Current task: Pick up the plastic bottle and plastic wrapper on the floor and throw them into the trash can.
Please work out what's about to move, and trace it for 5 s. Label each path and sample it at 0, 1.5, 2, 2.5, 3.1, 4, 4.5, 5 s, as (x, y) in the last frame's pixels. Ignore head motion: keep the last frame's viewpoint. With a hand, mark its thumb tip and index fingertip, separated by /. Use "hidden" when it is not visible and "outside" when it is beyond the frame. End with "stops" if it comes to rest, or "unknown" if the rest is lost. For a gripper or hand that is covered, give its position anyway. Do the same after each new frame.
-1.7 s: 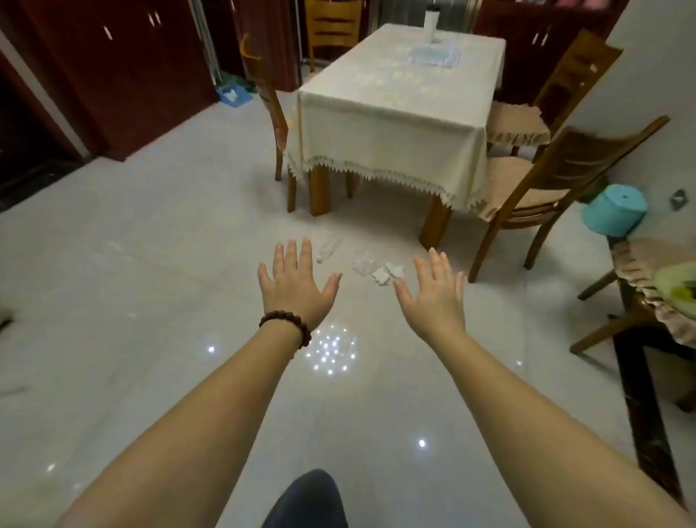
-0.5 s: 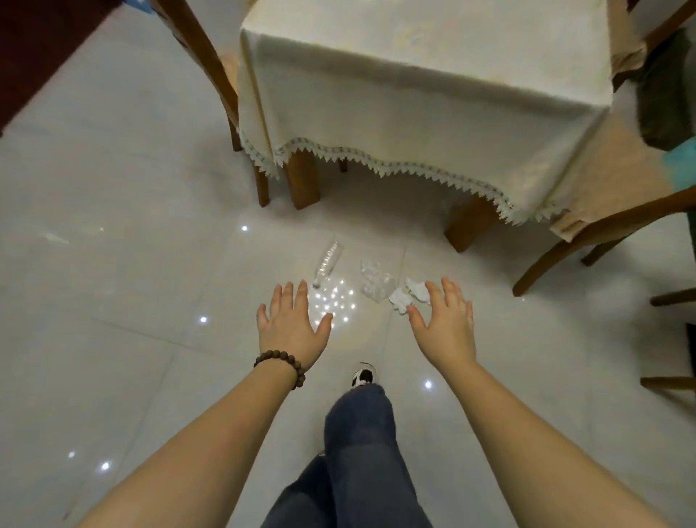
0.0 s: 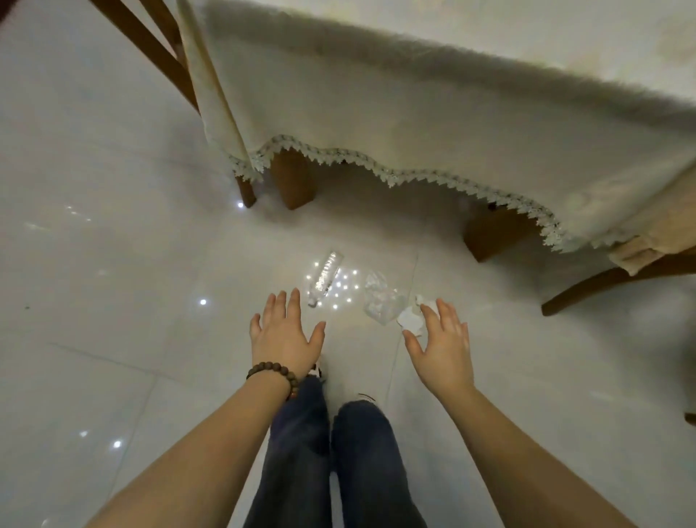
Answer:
clear plastic bottle: (325, 277) (316, 262) (249, 214) (11, 190) outside outside outside outside
clear plastic wrapper: (383, 299) (366, 285) (325, 244) (109, 195) outside outside outside outside
left hand: (321, 317)/(293, 284) (320, 279)/(299, 261) (268, 244)/(223, 222) (24, 235)/outside outside outside outside outside
right hand: (407, 326)/(423, 300) (371, 280)/(367, 270) (321, 227)/(328, 217) (89, 174)/(106, 143) outside outside outside outside

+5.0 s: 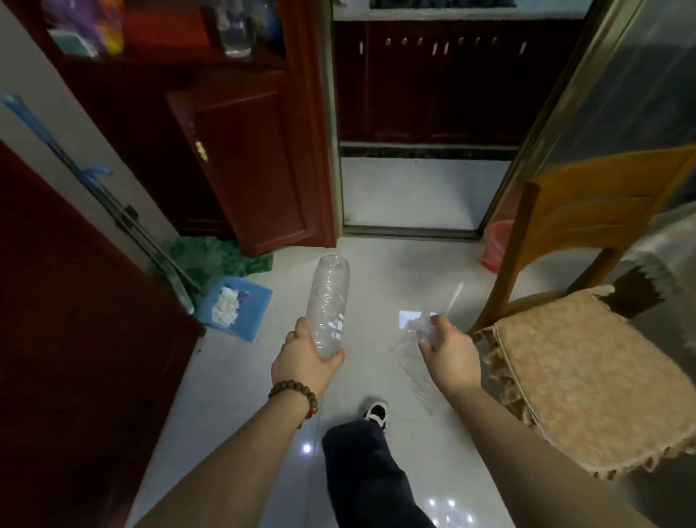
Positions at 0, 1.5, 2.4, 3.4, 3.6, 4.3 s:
clear plastic bottle: (327, 305) (497, 201) (503, 245) stops
clear plastic wrapper: (416, 354) (520, 179) (526, 221) (518, 209) (518, 209) hidden
left hand: (345, 345)/(311, 324) (496, 179)/(494, 172) (510, 210)/(509, 205) (517, 146)/(515, 144) (505, 129)/(507, 125) (490, 184)/(511, 183)
right hand: (422, 334)/(427, 320) (533, 182)/(531, 185) (529, 224)/(535, 225) (536, 155)/(557, 159) (522, 142)/(545, 146) (488, 195)/(509, 212)

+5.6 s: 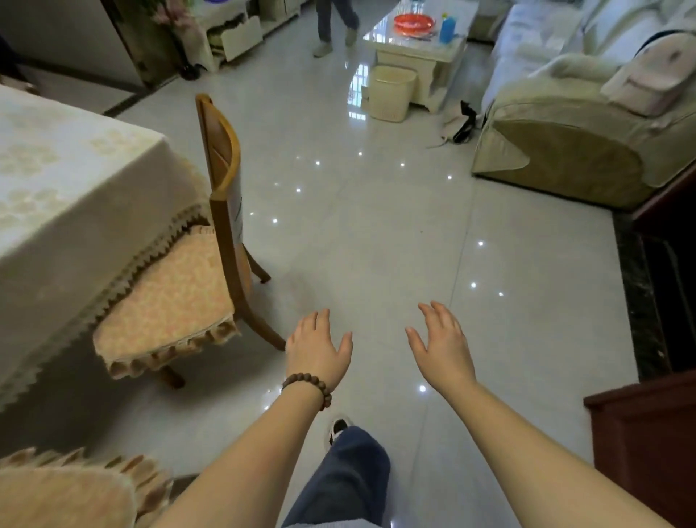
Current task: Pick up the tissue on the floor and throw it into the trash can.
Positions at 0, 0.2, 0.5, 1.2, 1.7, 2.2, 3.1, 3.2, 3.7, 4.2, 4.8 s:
left hand: (349, 327)/(324, 304) (336, 244)/(316, 229) (334, 184)/(315, 174) (305, 94)/(286, 96) (227, 71)/(210, 77) (182, 62)/(168, 71) (145, 89)/(143, 101) (141, 95)/(140, 107) (162, 152)/(165, 163) (184, 194)/(183, 204) (189, 197)/(192, 202)
right hand: (411, 324)/(422, 300) (392, 249)/(402, 233) (380, 181)/(387, 172) (342, 84)/(342, 82) (256, 56)/(254, 55) (197, 46)/(193, 47) (134, 73)/(129, 78) (130, 79)/(125, 84) (145, 147)/(140, 153) (169, 190)/(161, 197) (179, 203)/(175, 208)

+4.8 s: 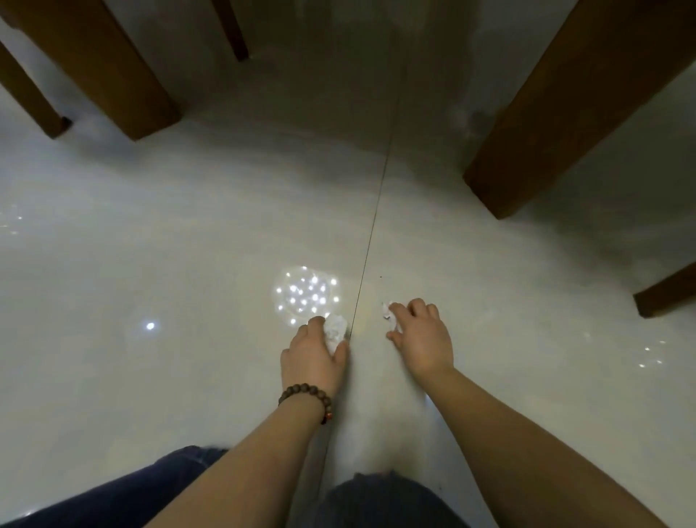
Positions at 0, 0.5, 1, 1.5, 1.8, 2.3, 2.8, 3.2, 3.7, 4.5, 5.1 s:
crumpled white tissue: (334, 330) (219, 278) hidden hidden hidden hidden hidden outside outside outside outside
crumpled white tissue: (391, 318) (362, 306) hidden hidden hidden hidden hidden outside outside outside outside
left hand: (341, 333)/(325, 317) (195, 268)/(165, 240) unknown
right hand: (390, 329)/(392, 305) (342, 257)/(340, 234) unknown

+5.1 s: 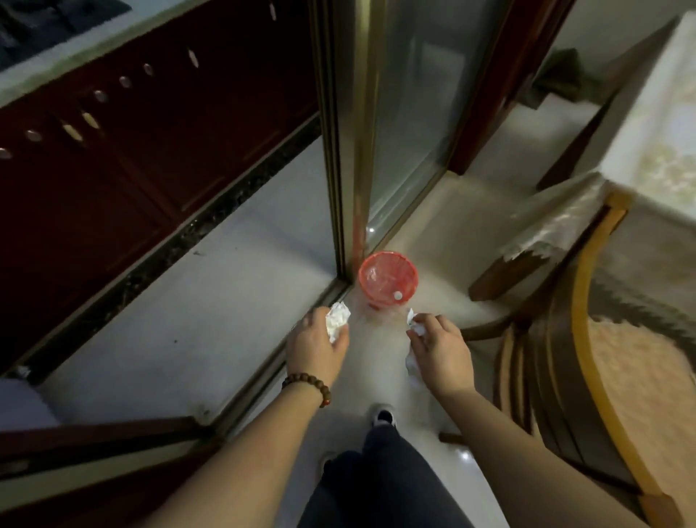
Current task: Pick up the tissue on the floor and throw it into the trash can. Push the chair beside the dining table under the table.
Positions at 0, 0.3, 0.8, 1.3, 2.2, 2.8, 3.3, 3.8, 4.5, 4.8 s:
crumpled white tissue: (337, 319) (373, 298) (384, 280) (390, 273) stops
crumpled white tissue: (414, 335) (440, 328) (423, 322) (401, 292) (373, 279) stops
wooden chair with peach cushion: (604, 392) (604, 392) (604, 392) (604, 392) (604, 392) (604, 392) (604, 392) (570, 390) (572, 405) (573, 417)
left hand: (342, 326)/(328, 313) (384, 277)/(376, 266) (396, 252)/(390, 245) (378, 251)/(370, 242) (392, 208)/(385, 194) (454, 226)/(457, 212) (613, 261)/(627, 217) (628, 247)/(646, 202) (610, 274)/(605, 262) (602, 336)/(592, 319)
right hand: (412, 332)/(414, 322) (442, 293)/(444, 285) (423, 275)/(427, 269) (403, 254)/(407, 248) (428, 217)/(444, 209) (479, 252)/(506, 250) (639, 437)/(683, 464) (677, 452)/(642, 462) outside outside

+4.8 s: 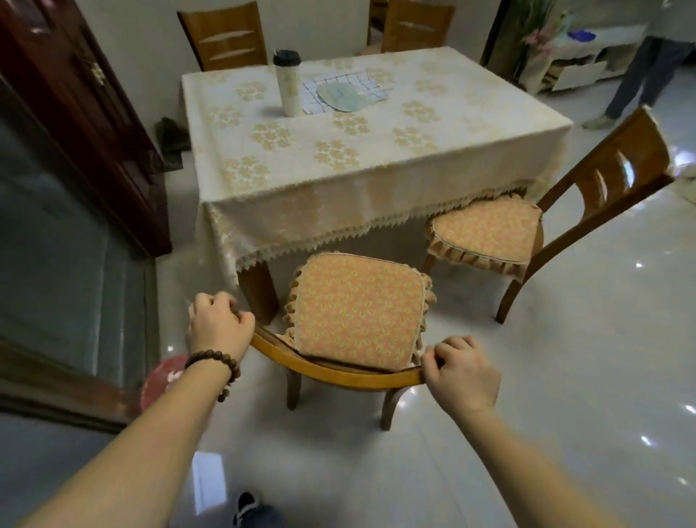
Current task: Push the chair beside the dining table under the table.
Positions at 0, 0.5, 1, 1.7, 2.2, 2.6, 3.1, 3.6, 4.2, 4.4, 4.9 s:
wooden chair with peach cushion: (350, 335) (384, 314) (420, 303) (447, 302) (438, 267) (421, 242) (385, 221) (400, 207) (371, 198) (381, 199) (388, 211)
left hand: (245, 308)/(235, 303) (292, 327)/(284, 323) (342, 325)/(333, 322) (377, 318)/(346, 319) (362, 258)/(346, 264) (351, 224)/(339, 223) (299, 182)/(287, 180) (345, 187)/(330, 183) (293, 177)/(281, 172) (318, 189)/(306, 186) (324, 212)/(311, 211)
right hand: (427, 349)/(430, 361) (472, 305)/(473, 321) (502, 282)/(504, 292) (508, 311)/(508, 289) (493, 247)/(498, 230) (471, 204)/(482, 192) (425, 178)/(441, 175) (449, 170)/(458, 161) (406, 168)/(423, 168) (422, 173)/(436, 169) (429, 193)/(441, 193)

